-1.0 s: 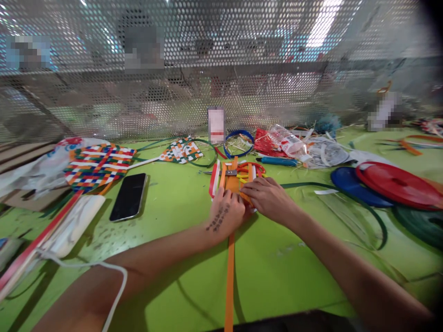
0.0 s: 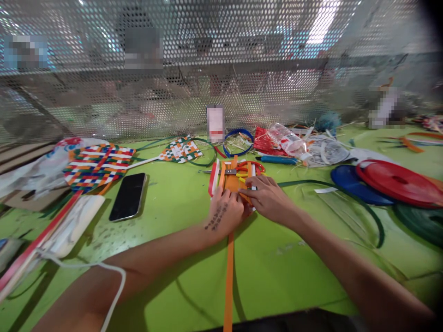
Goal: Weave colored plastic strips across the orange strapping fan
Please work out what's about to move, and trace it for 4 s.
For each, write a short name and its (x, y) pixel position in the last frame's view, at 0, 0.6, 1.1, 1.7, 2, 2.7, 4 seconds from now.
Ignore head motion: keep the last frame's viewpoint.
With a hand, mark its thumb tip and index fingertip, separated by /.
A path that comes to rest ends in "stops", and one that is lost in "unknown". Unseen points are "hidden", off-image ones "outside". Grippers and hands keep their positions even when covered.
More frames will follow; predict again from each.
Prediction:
right hand: (251, 195)/(239, 193) (251, 194)/(241, 191) (249, 194)/(242, 193) (244, 188)/(242, 189) (244, 188)/(242, 190) (247, 193)/(246, 198) (245, 194)/(232, 190)

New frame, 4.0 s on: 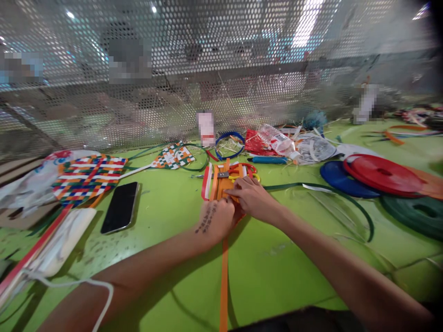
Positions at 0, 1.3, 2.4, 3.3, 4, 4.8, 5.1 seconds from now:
left hand: (238, 207)/(229, 204) (220, 204)/(224, 204) (220, 205)/(225, 202) (221, 203)/(226, 199) (222, 204)/(226, 198) stops
right hand: (239, 196)/(225, 193) (238, 196)/(227, 194) (237, 194)/(228, 192) (233, 191)/(227, 191) (230, 189)/(228, 189) (240, 194)/(226, 192) (241, 193)/(226, 192)

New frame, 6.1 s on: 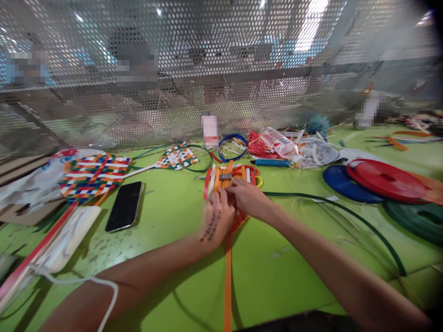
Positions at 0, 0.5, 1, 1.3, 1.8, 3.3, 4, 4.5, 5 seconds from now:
right hand: (234, 196)/(225, 196) (232, 197)/(224, 195) (232, 196)/(224, 194) (233, 195)/(225, 194) (231, 196)/(222, 190) (233, 193)/(223, 191) (229, 190)/(223, 190) (224, 189)/(225, 189) (224, 189)/(224, 188)

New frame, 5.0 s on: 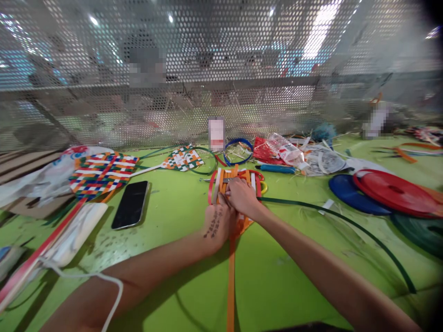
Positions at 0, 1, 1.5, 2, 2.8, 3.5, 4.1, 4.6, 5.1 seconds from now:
dark green plastic strip: (331, 212) (330, 213) (330, 213) (331, 214) (318, 214) (318, 215) (317, 215) (314, 213) (310, 213)
left hand: (232, 207)/(232, 204) (233, 208)/(231, 203) (239, 207)/(235, 202) (238, 208)/(234, 204) (229, 208)/(231, 205) (233, 207)/(232, 206) (223, 205)/(230, 206) (217, 198)/(217, 188) (217, 198)/(215, 186)
right hand: (228, 192)/(229, 192) (229, 192)/(228, 191) (233, 193)/(229, 196) (242, 199)/(229, 201) (235, 196)/(218, 194) (233, 195)/(218, 195) (227, 191)/(222, 192) stops

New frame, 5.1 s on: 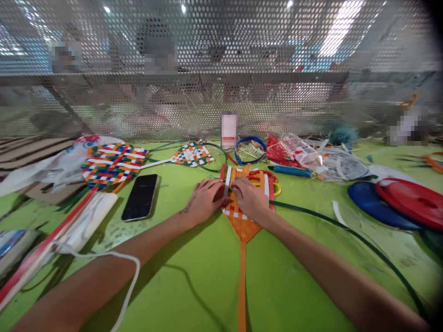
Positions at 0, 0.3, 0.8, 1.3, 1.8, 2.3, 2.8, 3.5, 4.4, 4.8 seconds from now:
dark green plastic strip: (331, 221) (331, 221) (325, 218) (321, 214) (319, 213) (318, 213) (287, 205) (264, 200) (248, 196) (246, 196)
left hand: (228, 196)/(226, 185) (225, 193)/(228, 188) (223, 194)/(225, 184) (223, 194)/(226, 186) (223, 194)/(225, 187) (221, 189)/(222, 185) (219, 186)/(220, 186) (202, 174)/(199, 167) (179, 169)/(183, 158) (182, 164)/(185, 156)
right hand: (237, 188)/(231, 188) (234, 189)/(230, 190) (231, 190)/(231, 190) (231, 189)/(230, 192) (242, 199)/(229, 193) (246, 186)/(235, 181) (288, 179)/(280, 177) (293, 180)/(284, 178) (284, 181)/(275, 179) (282, 183)/(273, 181)

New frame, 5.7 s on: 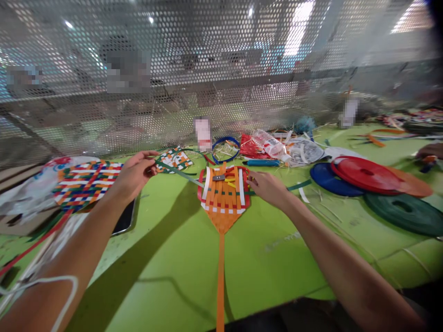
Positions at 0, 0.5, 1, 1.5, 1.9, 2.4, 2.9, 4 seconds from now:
left hand: (157, 161)/(158, 155) (155, 162)/(157, 157) (194, 181)/(192, 181) (203, 194)/(204, 191) (202, 195)/(204, 190) (202, 196)/(193, 203) (228, 210)/(216, 192) (227, 209)/(213, 198)
right hand: (249, 180)/(248, 182) (249, 181)/(248, 182) (247, 178)/(247, 181) (242, 189)/(244, 189) (247, 189)/(248, 192) (243, 183)/(244, 184) (233, 202)/(237, 191) (235, 206)/(238, 200)

